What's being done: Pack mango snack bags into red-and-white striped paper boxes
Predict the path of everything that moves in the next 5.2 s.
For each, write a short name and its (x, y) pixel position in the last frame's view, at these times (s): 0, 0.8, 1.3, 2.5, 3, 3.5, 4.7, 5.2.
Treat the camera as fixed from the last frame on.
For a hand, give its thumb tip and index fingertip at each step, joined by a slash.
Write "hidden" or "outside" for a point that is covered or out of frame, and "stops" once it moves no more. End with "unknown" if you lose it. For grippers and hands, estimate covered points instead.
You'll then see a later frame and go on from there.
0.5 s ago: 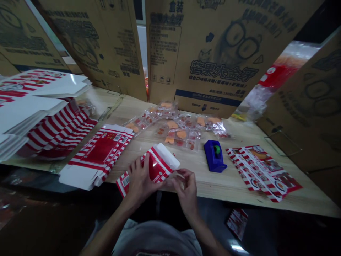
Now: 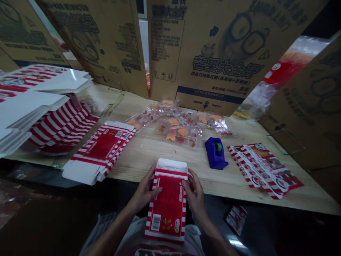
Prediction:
red-and-white striped paper box: (168, 201) (165, 211) (166, 210) (172, 209) (174, 211) (177, 216) (180, 176) (282, 169)
left hand: (161, 186)/(158, 164) (158, 180)/(159, 174) (158, 177)/(158, 178) (167, 179)/(164, 180) (174, 180)/(170, 181) (184, 183)/(179, 184) (186, 212)/(189, 182) (117, 148)/(101, 137)
right hand: (183, 181)/(187, 170) (179, 183)/(176, 181) (177, 177)/(178, 180) unknown

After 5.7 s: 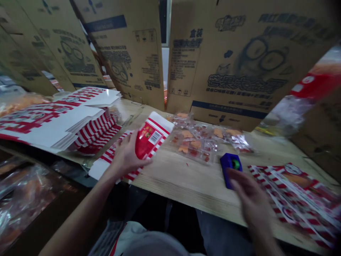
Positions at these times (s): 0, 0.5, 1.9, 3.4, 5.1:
red-and-white striped paper box: (143, 146) (182, 182) (177, 213) (178, 217) (175, 193)
left hand: (148, 159)/(137, 130) (175, 183)/(169, 166) (171, 180)/(172, 179) (173, 181)/(174, 183) (178, 164)/(175, 159)
right hand: (215, 180)/(216, 169) (190, 183)/(188, 178) (195, 188)/(192, 185) (193, 189)/(195, 189) unknown

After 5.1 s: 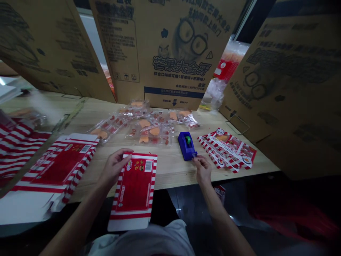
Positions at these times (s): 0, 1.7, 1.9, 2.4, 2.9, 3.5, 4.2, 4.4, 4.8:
red-and-white striped paper box: (135, 188) (133, 185) (132, 185) (124, 191) (114, 205) (118, 191) (121, 185) (121, 185) (127, 186)
clear mango snack bag: (153, 134) (153, 133) (152, 135) (162, 166) (162, 172) (163, 178) (160, 177) (163, 178) hidden
left hand: (134, 157)/(132, 153) (113, 185)/(107, 175) (129, 208)/(136, 170) (129, 214)/(142, 174) (127, 217)/(129, 179) (135, 196)/(129, 168) (135, 200)/(136, 167) (135, 202)/(136, 167) (140, 201)/(142, 168)

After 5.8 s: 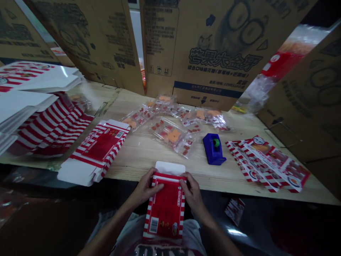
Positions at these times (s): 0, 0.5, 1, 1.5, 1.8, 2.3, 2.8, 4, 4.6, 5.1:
red-and-white striped paper box: (166, 203) (164, 203) (163, 208) (164, 208) (165, 208) (167, 208) (169, 207) (172, 188) hidden hidden
left hand: (161, 183)/(160, 176) (157, 172)/(156, 166) (157, 176)/(157, 176) (158, 179)/(158, 178) (159, 177)/(159, 180) (161, 177)/(160, 178) (166, 177)/(162, 178) (163, 181)/(165, 168) (158, 173)/(154, 151) (118, 149)/(102, 134)
right hand: (181, 179)/(180, 178) (179, 176)/(179, 172) (175, 178)/(176, 178) (178, 181)/(177, 180) (190, 176)/(188, 172) (223, 154)/(222, 156) (223, 165)/(221, 169) (204, 154)/(198, 160) unknown

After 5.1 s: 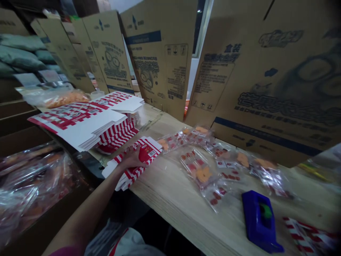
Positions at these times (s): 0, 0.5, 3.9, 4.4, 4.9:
red-and-white striped paper box: (134, 159) (156, 154) (178, 209) (178, 215) (171, 239)
left hand: (147, 166)/(140, 148) (159, 167)/(153, 138) (177, 197)/(177, 183) (176, 199)/(177, 201) (173, 208)/(175, 209)

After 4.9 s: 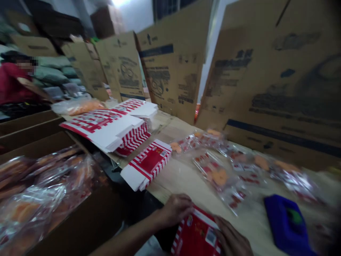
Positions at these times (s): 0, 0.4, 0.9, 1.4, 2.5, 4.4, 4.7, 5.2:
red-and-white striped paper box: (196, 238) (199, 242) (199, 242) (202, 232) (183, 224) (191, 217) (197, 218) (192, 205)
clear mango snack bag: (213, 171) (213, 171) (213, 171) (213, 171) (213, 171) (214, 162) (240, 180) (260, 255)
left hand: (194, 209)/(196, 210) (195, 207)/(195, 209) (196, 211)/(196, 213) (197, 199)/(197, 195) (206, 198)/(201, 196) (173, 234)/(210, 222) (182, 233)/(214, 213) (190, 225)/(203, 196)

